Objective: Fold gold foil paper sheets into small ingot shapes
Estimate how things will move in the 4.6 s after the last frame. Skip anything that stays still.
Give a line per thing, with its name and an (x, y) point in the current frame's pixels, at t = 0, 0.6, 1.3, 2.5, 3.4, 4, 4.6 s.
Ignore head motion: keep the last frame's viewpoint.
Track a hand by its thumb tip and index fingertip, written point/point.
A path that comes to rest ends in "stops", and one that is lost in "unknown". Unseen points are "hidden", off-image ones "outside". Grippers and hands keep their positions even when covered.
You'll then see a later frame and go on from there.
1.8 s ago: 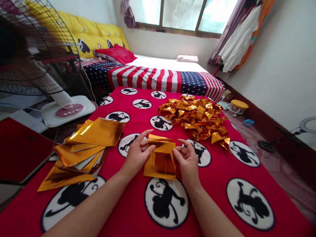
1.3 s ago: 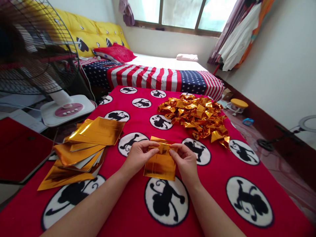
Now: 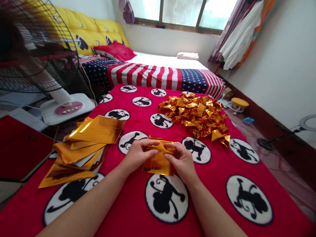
gold foil paper sheet: (159, 156) (160, 153) (161, 149) stops
left hand: (159, 152)/(160, 144) (159, 153)/(161, 148) (158, 148)/(157, 149) (156, 146)/(155, 144) (156, 147)/(154, 141) stops
right hand: (165, 153)/(165, 147) (168, 151)/(166, 148) (172, 148)/(175, 149) (175, 148)/(178, 148) (175, 147)/(179, 143) (176, 147)/(178, 147) (175, 148)/(177, 149)

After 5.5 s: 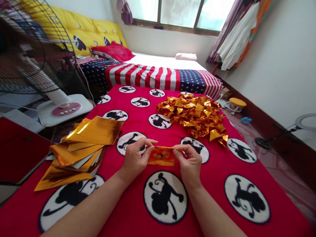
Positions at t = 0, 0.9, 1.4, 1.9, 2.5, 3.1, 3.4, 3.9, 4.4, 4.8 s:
gold foil paper sheet: (161, 155) (163, 155) (163, 156) (162, 157) (162, 158) (161, 162) stops
left hand: (152, 147)/(153, 149) (161, 149)/(160, 146) (160, 149)/(158, 151) (162, 152)/(159, 152) (160, 150)/(157, 152) (161, 153)/(160, 155) (160, 152)/(159, 154) (160, 150)/(160, 151) (156, 150)/(154, 153) (154, 151)/(152, 153)
right hand: (175, 149)/(176, 151) (176, 150)/(177, 153) (173, 152)/(176, 150) (170, 152)/(170, 155) (171, 152)/(171, 156) (167, 152)/(167, 158) (166, 153)/(167, 155) (168, 151)/(166, 153) (167, 151)/(166, 154) (171, 151)/(166, 152)

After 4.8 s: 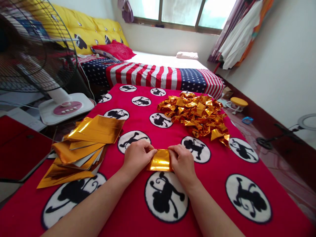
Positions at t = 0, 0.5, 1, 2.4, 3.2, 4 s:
left hand: (155, 149)/(153, 152) (153, 149)/(153, 150) (156, 153)/(160, 155) (194, 165)/(192, 142) (165, 152)/(163, 136) (154, 153)/(152, 151)
right hand: (172, 150)/(167, 151) (172, 151)/(169, 150) (165, 153)/(162, 148) (162, 173)/(158, 157) (157, 173)/(166, 149) (168, 153)/(170, 147)

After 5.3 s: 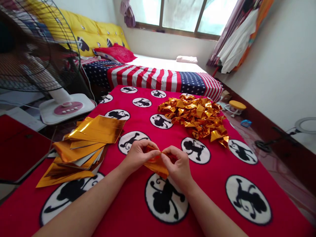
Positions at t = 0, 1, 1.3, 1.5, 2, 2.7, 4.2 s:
gold foil paper sheet: (157, 165) (155, 157) (156, 157) (156, 157) (159, 159) (159, 160) (149, 153)
left hand: (161, 152)/(158, 153) (154, 144)/(151, 144) (153, 144)/(152, 145) (152, 144)/(153, 145) (153, 147)/(150, 151) (153, 151)/(163, 150) (177, 179)/(171, 147)
right hand: (163, 155)/(163, 159) (169, 152)/(169, 157) (170, 151)/(170, 157) (172, 149)/(171, 155) (173, 149)/(171, 154) (170, 148)/(172, 152) (157, 172)/(160, 150)

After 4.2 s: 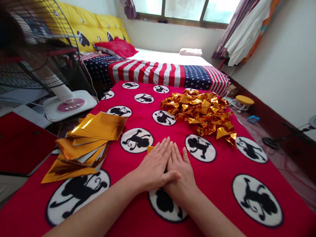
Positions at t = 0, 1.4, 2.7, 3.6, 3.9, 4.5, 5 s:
gold foil paper sheet: (152, 151) (167, 141) (161, 150) (162, 152) (160, 151) (162, 146) (162, 146)
left hand: (181, 178)/(175, 145) (157, 153)/(162, 144) (156, 139)/(154, 134) (146, 148)/(161, 149) (149, 159)/(160, 152) (153, 150)/(153, 149) (151, 147)/(152, 148)
right hand: (160, 169)/(164, 147) (174, 148)/(174, 155) (175, 145)/(178, 144) (178, 160)/(169, 152) (174, 161)/(169, 161) (173, 150)/(176, 155) (174, 149)/(176, 154)

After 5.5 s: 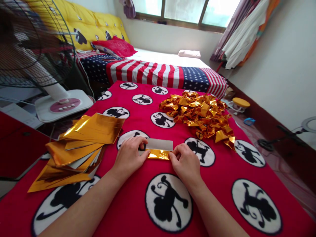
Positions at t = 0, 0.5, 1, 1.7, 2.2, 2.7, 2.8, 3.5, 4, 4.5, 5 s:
left hand: (148, 150)/(147, 145) (148, 150)/(145, 148) (153, 148)/(149, 148) (155, 148)/(152, 145) (152, 146)/(151, 147) (151, 148)/(149, 142) (151, 148)/(149, 140) (149, 150)/(148, 142) (149, 149)/(161, 148) (148, 151)/(162, 149) (150, 149)/(151, 146)
right hand: (173, 153)/(175, 156) (172, 153)/(174, 152) (171, 149)/(175, 141) (171, 148)/(170, 150) (172, 149)/(171, 153) (170, 148)/(170, 152) (170, 149)/(170, 152) (170, 149)/(170, 153) (170, 149)/(173, 149) (170, 149)/(171, 153) (169, 150)/(169, 151)

